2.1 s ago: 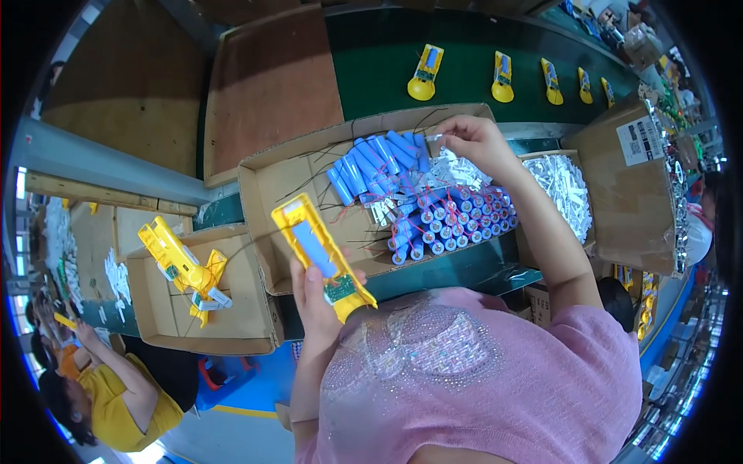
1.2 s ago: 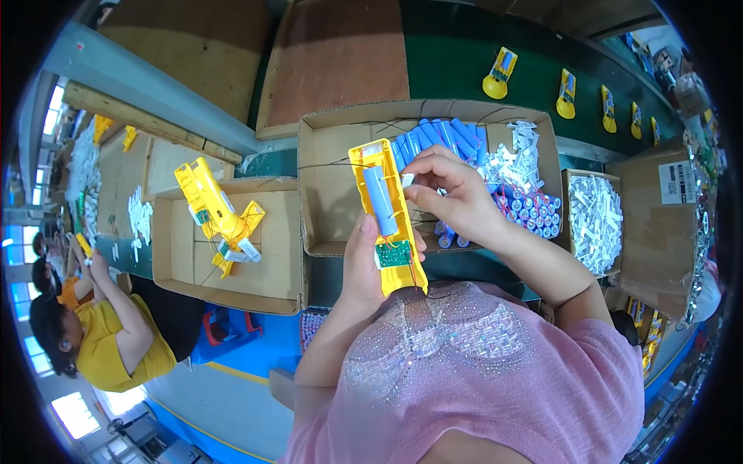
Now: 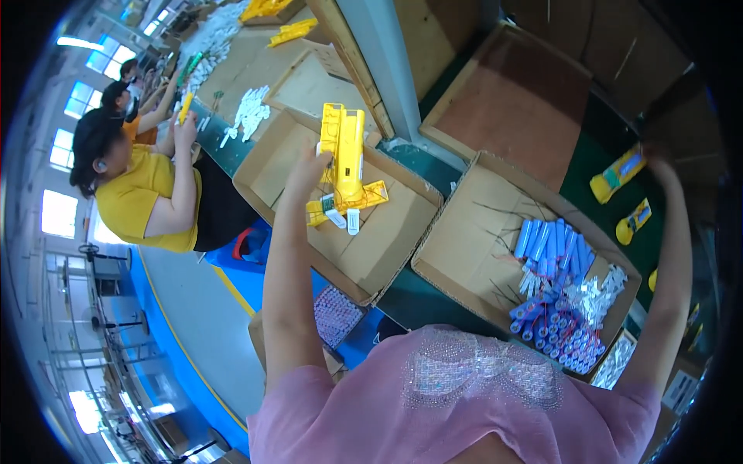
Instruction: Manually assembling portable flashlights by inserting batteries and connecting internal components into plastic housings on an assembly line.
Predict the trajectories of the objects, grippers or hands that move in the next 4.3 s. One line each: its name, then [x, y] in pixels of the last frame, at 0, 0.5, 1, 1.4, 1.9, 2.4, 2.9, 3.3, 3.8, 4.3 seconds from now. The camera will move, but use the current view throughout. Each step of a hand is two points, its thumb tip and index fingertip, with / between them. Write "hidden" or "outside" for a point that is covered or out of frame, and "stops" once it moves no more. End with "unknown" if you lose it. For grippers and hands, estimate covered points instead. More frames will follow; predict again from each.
yellow flashlight housing: [618, 174] [617, 204] stops
yellow flashlight housing: [330, 139] [293, 128] [450, 233] [474, 263] [476, 269] [491, 280] [461, 242] [478, 248] [454, 236] [445, 240]
blue cylindrical battery: [629, 166] [629, 203] stops
blue cylindrical battery: hidden hidden hidden hidden hidden hidden [531, 246] [531, 246] [531, 246] [508, 227]
left hand: [321, 143]/[308, 130] [300, 153]/[303, 127] [435, 243]/[450, 227] [463, 274]/[479, 254] [469, 286]/[481, 272] [478, 315]/[468, 237] [474, 274]/[467, 228] [492, 289]/[477, 241] [463, 255]/[453, 227] [453, 265]/[444, 231]
right hand: [643, 150]/[642, 150] [519, 181]/[526, 137] [515, 201]/[520, 190] [513, 224]/[511, 212] [527, 242]/[516, 226] [526, 217]/[500, 218] [487, 326]/[494, 325] [512, 262]/[524, 257] [470, 280]/[482, 276] [501, 244]/[511, 232]

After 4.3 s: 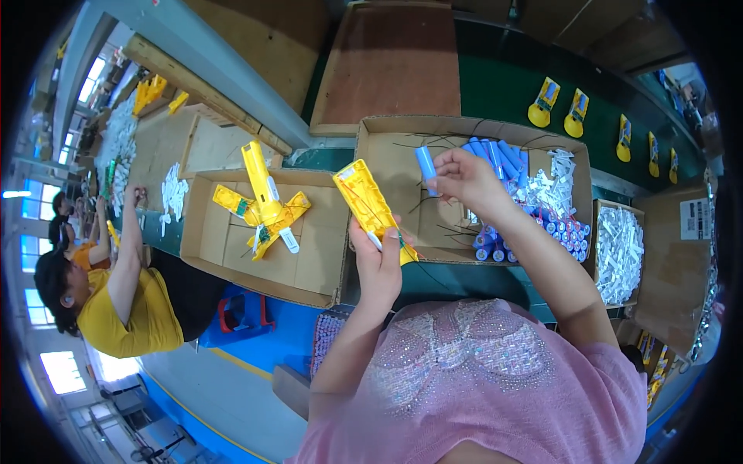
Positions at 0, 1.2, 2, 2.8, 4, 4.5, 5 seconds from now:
yellow flashlight housing: [374, 212] [475, 196] [469, 208] [511, 65] [546, 99] stops
yellow flashlight housing: [261, 182] [261, 182] [261, 182] [254, 183] [321, 184] [399, 206] [420, 216]
blue cylindrical battery: [427, 171] [454, 194] [458, 192] [517, 47] [553, 89] stops
left hand: [393, 230]/[370, 205] [439, 225]/[430, 205] [432, 210]/[450, 204] [270, 186]/[244, 178] [323, 215]/[322, 183] [384, 235]/[401, 203] [424, 259]/[398, 207]
right hand: [432, 190]/[435, 174] [479, 198]/[472, 184] [490, 199]/[485, 189] [520, 22]/[518, 21] [443, 162]/[424, 153] [416, 150]/[399, 138] [429, 151]/[414, 149]

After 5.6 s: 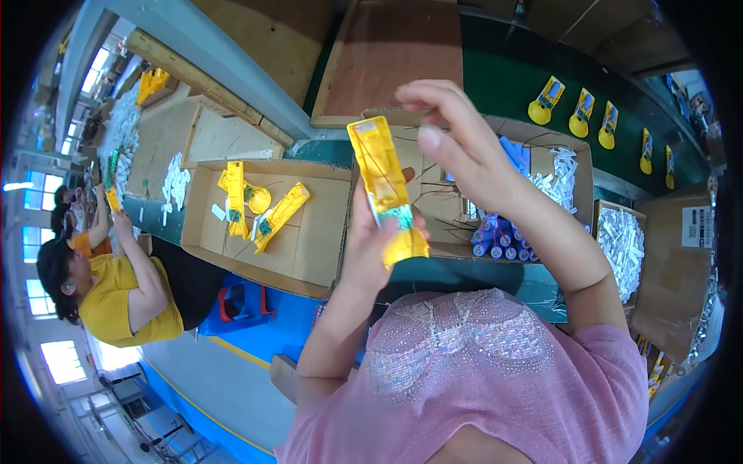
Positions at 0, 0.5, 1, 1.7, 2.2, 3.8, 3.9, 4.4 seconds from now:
yellow flashlight housing: [387, 191] [402, 180] [373, 202] [394, 199] [442, 200] [461, 203] [464, 204] [501, 52]
blue cylindrical battery: hidden hidden [457, 154] [407, 200] [436, 199] [462, 196] [466, 197] [516, 40]
left hand: [402, 215]/[378, 166] [424, 216]/[379, 175] [383, 214]/[372, 197] [416, 223]/[391, 193] [438, 224]/[427, 204] [427, 206]/[452, 200] [438, 209]/[455, 203] [270, 150]/[265, 132]
right hand: [415, 151]/[400, 135] [420, 188]/[425, 184] [428, 184]/[443, 175] [411, 206]/[411, 188] [447, 206]/[443, 179] [487, 166]/[490, 159] [483, 159]/[488, 152] [520, 3]/outside

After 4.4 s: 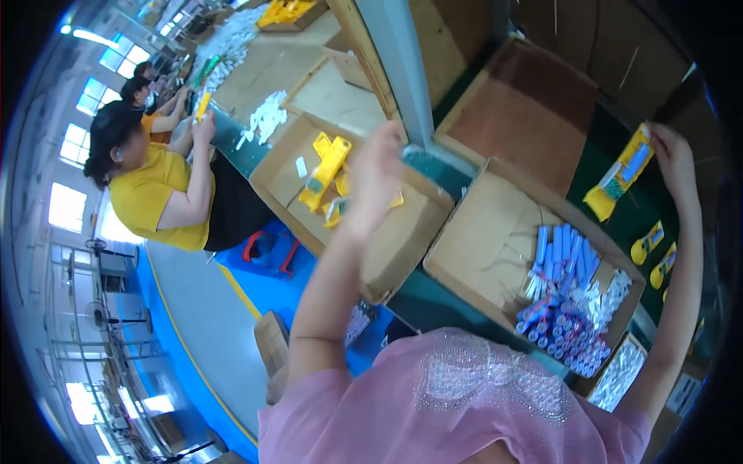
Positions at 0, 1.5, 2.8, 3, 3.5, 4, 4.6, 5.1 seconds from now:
yellow flashlight housing: [621, 173] [628, 254] stops
yellow flashlight housing: [325, 173] [485, 215] [505, 279] [501, 290] [469, 224] [473, 245] [483, 238] [461, 245]
blue cylindrical battery: [634, 162] [653, 245] stops
left hand: [396, 148]/[400, 129] [484, 251]/[468, 185] [503, 302]/[511, 263] [499, 327]/[501, 254] [430, 213]/[474, 197] [463, 263]/[465, 219] [484, 277]/[472, 234] [465, 264]/[458, 241]
right hand: [655, 137]/[650, 127] [500, 305]/[495, 296] [541, 236]/[525, 243] [541, 241]/[525, 245] [495, 276]/[494, 235] [490, 271]/[496, 268] [500, 253]/[504, 254] [526, 250]/[538, 243]

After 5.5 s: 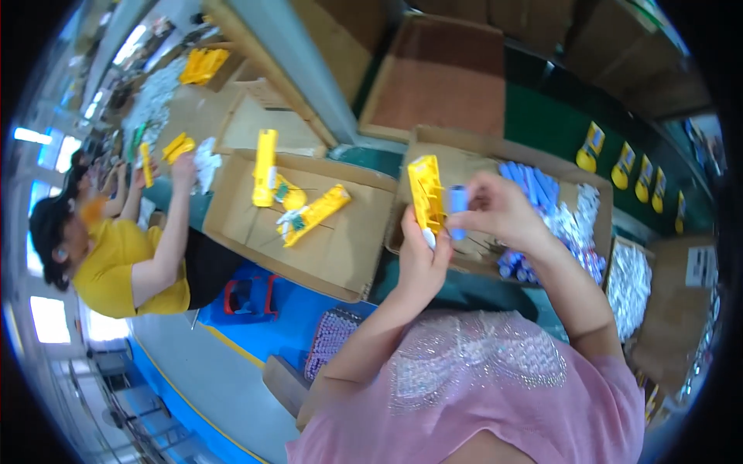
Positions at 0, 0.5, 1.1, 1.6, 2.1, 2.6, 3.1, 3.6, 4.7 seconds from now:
yellow flashlight housing: [427, 200] [435, 202] [447, 210] [490, 211] [503, 216] [502, 220] [473, 215] [568, 123] [574, 138]
yellow flashlight housing: [265, 168] [265, 168] [265, 168] [265, 168] [265, 168] [265, 168] [265, 168] [268, 171] [356, 168]
blue cylindrical battery: [457, 212] [460, 212] [457, 210] [500, 194] [515, 200] [512, 207] [478, 202] [574, 115] [581, 131]
small white plastic strip: hidden hidden hidden hidden hidden [523, 191] [480, 159] hidden hidden
left hand: [444, 229]/[420, 201] [447, 233]/[425, 201] [459, 238]/[438, 205] [416, 223]/[428, 206] [428, 228]/[443, 217] [468, 227]/[472, 216] [473, 224]/[472, 199] [286, 168]/[259, 161] [323, 186]/[367, 159]
right hand: [453, 223]/[464, 203] [453, 216]/[452, 208] [457, 209]/[455, 186] [577, 198]/[578, 197] [566, 218]/[568, 212] [526, 202]/[527, 198] [492, 162]/[487, 148] [578, 97]/[579, 97] [462, 227]/[462, 159]

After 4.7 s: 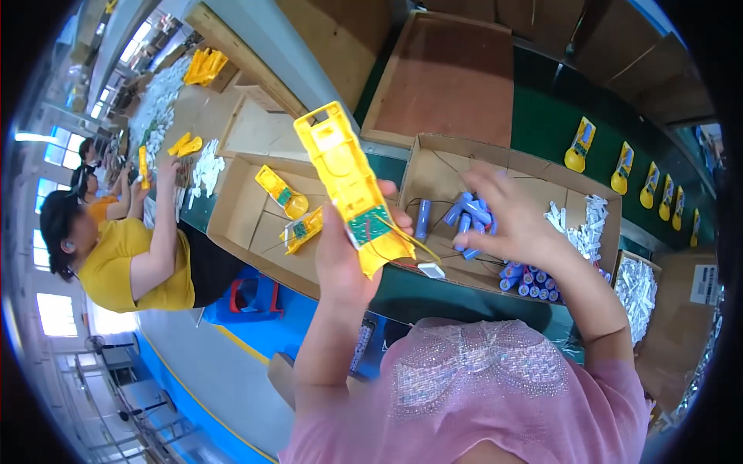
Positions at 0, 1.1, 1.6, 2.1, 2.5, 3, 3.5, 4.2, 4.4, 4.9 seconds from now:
yellow flashlight housing: [352, 188] [461, 251] [415, 218] [423, 216] [431, 217] [399, 217] [406, 227] [438, 239] [425, 245] [465, 236]
blue cylindrical battery: hidden hidden hidden hidden hidden [461, 210] [446, 220] [438, 236] [421, 233] [465, 220]
left hand: [318, 207]/[364, 176] [464, 268]/[462, 232] [446, 258]/[418, 206] [432, 246]/[415, 210] [440, 244]/[432, 210] [413, 231]/[398, 211] [425, 248]/[404, 219] [446, 261]/[442, 239] [412, 250]/[423, 232] [446, 226]/[465, 214]
right hand: [464, 243]/[466, 172] [483, 185]/[463, 199] [469, 163]/[462, 169] [441, 228]/[445, 229] [448, 213]/[448, 217] [429, 259]/[436, 251] [449, 225]/[442, 210] [460, 244]/[461, 211] [555, 208]/[556, 204] [531, 207]/[528, 201]

